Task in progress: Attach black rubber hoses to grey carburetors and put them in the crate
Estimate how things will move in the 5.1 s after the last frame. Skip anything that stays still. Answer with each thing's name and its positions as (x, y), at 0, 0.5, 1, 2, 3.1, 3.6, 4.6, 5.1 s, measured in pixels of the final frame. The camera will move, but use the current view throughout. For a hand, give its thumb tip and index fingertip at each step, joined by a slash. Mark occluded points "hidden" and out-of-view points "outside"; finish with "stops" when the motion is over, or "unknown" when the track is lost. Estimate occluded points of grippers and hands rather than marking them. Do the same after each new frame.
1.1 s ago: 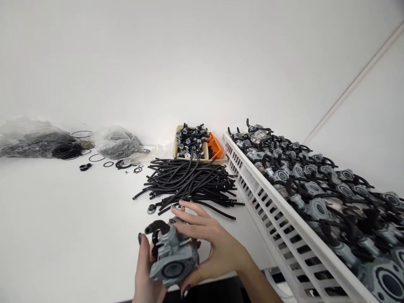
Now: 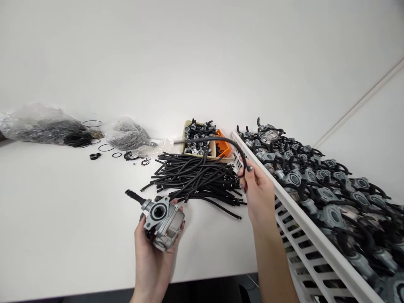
grey carburetor: (162, 221) (173, 225) (177, 225) (176, 226) (173, 226) (171, 226) (175, 226) (190, 242)
black rubber hose: (221, 140) (243, 218) (249, 229) (242, 250) (241, 268) (237, 281) (235, 245) (209, 233)
left hand: (149, 215)/(160, 200) (165, 218)/(169, 204) (169, 217)/(171, 204) (178, 219)/(170, 208) (176, 217)/(169, 207) (178, 220)/(163, 209) (165, 216)/(167, 207) (187, 227)/(186, 209)
right hand: (245, 165)/(236, 160) (222, 230)/(222, 234) (221, 234)/(223, 238) (211, 238)/(218, 243) (202, 233)/(200, 249) (201, 235)/(198, 247) (207, 234)/(213, 246) (203, 253)/(225, 242)

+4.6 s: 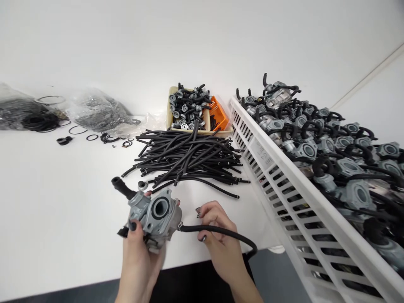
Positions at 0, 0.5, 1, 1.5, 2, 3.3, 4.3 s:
grey carburetor: (155, 218) (172, 234) (175, 234) (178, 244) (183, 264) (164, 218) (162, 217)
black rubber hose: (227, 233) (199, 220) (196, 217) (193, 220) (165, 221) (183, 232) (180, 225)
left hand: (133, 213)/(148, 195) (163, 223)/(171, 195) (136, 211)/(169, 195) (154, 208)/(177, 203) (164, 219)/(168, 230) (170, 211)/(156, 200) (169, 215)/(152, 202)
right hand: (194, 224)/(203, 235) (192, 241)/(216, 228) (194, 241)/(198, 213) (199, 273)/(194, 201) outside/(193, 206) (209, 224)/(206, 226) (203, 224)/(191, 228)

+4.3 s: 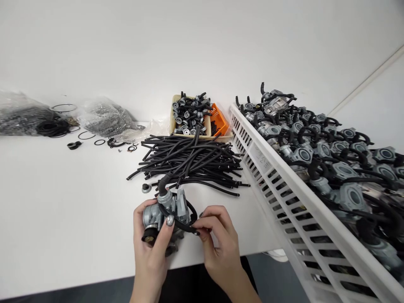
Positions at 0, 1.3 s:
grey carburetor: (165, 217) (174, 219)
black rubber hose: (183, 226) (191, 221)
left hand: (172, 216)/(156, 203) (173, 212)/(164, 198)
right hand: (204, 225)/(193, 228) (190, 219)/(197, 198)

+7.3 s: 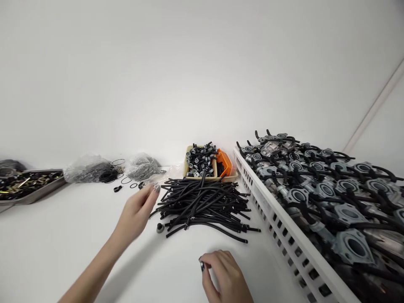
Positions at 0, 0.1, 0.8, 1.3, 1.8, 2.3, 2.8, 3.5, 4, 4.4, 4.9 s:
metal cap with black rubber elbow: hidden hidden hidden hidden (174, 248) (174, 244) (142, 230) (142, 235) (154, 231) (153, 227) (148, 228)
metal cap with black rubber elbow: hidden hidden hidden hidden hidden (198, 260) (206, 261) stops
left hand: (162, 189)/(152, 208) (181, 172)/(174, 182) (203, 164)/(203, 158) (199, 165)/(199, 159) (175, 249)/(184, 250) (165, 252)/(175, 242) (143, 229)/(142, 231) (142, 230)/(140, 221) (148, 231)/(150, 229) (151, 231)/(148, 214) (149, 230)/(148, 220)
right hand: (210, 267)/(199, 266) (210, 267)/(200, 266) (209, 265)/(200, 265) (212, 265)/(201, 265) (210, 261)/(202, 243) (210, 265)/(197, 253) (215, 264)/(202, 255) stops

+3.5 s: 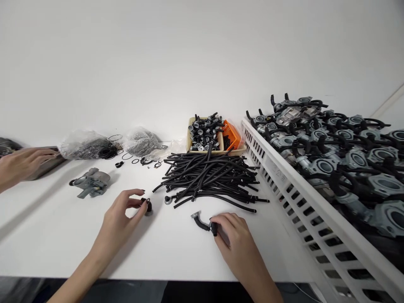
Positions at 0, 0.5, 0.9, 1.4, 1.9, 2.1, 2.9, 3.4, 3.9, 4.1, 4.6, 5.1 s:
grey carburetor: (92, 183) (92, 183) (92, 183) (92, 183) (92, 183) (92, 183) (92, 183) (92, 183) (92, 183) (91, 183) (81, 218) (175, 238)
metal cap with black rubber elbow: (148, 207) (159, 203) (158, 200) (153, 201) (156, 200) stops
metal cap with black rubber elbow: (200, 221) (200, 221) (200, 221) (200, 221) (200, 221) (200, 221) (177, 226) (143, 203) stops
left hand: (148, 202)/(145, 194) (154, 203)/(156, 202) (157, 203)/(152, 188) (155, 202)/(153, 193) (158, 200)/(154, 198) (155, 204)/(149, 192) (171, 228)/(175, 222) (146, 204)/(144, 202) (93, 190)/(74, 188) (94, 193)/(82, 202) (77, 205)/(70, 216) (180, 227)/(168, 241)

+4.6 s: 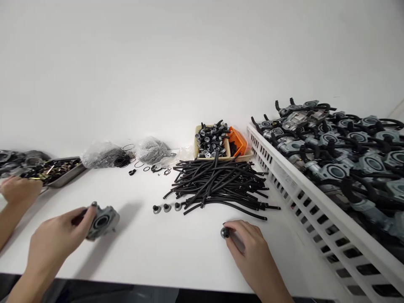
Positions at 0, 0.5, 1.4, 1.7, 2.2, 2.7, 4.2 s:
grey carburetor: (101, 222) (187, 242) (210, 235) (223, 230) (228, 233) (228, 233) (230, 235)
metal cap with black rubber elbow: (225, 232) (226, 231) (232, 226) (248, 220) (265, 218) (259, 218) (265, 235)
left hand: (98, 211)/(91, 221) (190, 232)/(179, 247) (212, 267)/(209, 208) (229, 248)/(223, 226) (233, 257)/(225, 209) (232, 248)/(230, 208) (231, 245)/(231, 212)
right hand: (232, 234)/(223, 228) (232, 232)/(224, 227) (234, 227)/(229, 220) (249, 218)/(247, 215) (261, 218)/(264, 214) (261, 218)/(262, 212) (255, 237)/(258, 229)

